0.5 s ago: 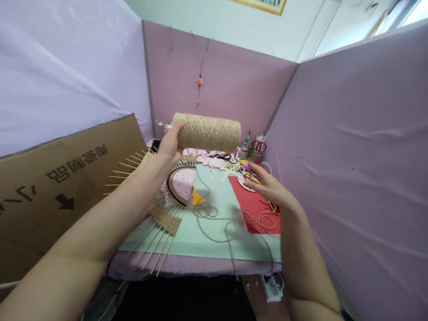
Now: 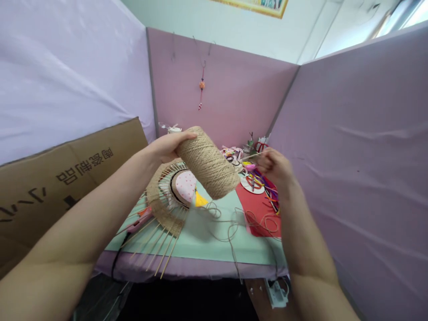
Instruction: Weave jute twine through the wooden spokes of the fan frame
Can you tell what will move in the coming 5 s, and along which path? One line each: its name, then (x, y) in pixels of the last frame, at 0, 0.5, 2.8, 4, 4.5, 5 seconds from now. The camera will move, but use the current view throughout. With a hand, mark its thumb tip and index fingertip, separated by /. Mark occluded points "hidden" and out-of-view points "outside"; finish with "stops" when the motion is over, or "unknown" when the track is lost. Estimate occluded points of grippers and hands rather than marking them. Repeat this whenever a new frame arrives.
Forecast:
spool of jute twine: (207, 163) (206, 156) (208, 132) hidden (180, 143) (214, 160)
loose strand of jute twine: (253, 156) (255, 219) hidden (251, 154) (272, 128) (302, 213)
left hand: (200, 134)/(199, 136) (188, 122)/(193, 125) (191, 113)/(194, 121) unknown
right hand: (260, 154)/(259, 163) (270, 203)/(260, 181) unknown

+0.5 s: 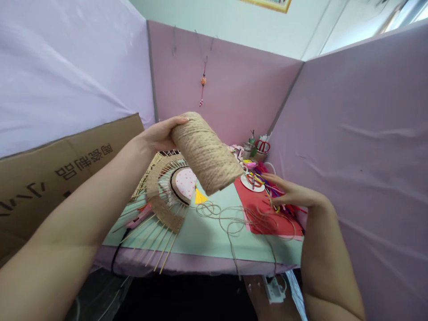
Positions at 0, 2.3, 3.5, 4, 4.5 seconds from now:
spool of jute twine: (206, 154) (208, 130) hidden (180, 141) (215, 159)
loose strand of jute twine: (254, 218) hidden (252, 153) (274, 127) (302, 212)
left hand: (189, 119)/(193, 123) (191, 110)/(194, 119) unknown

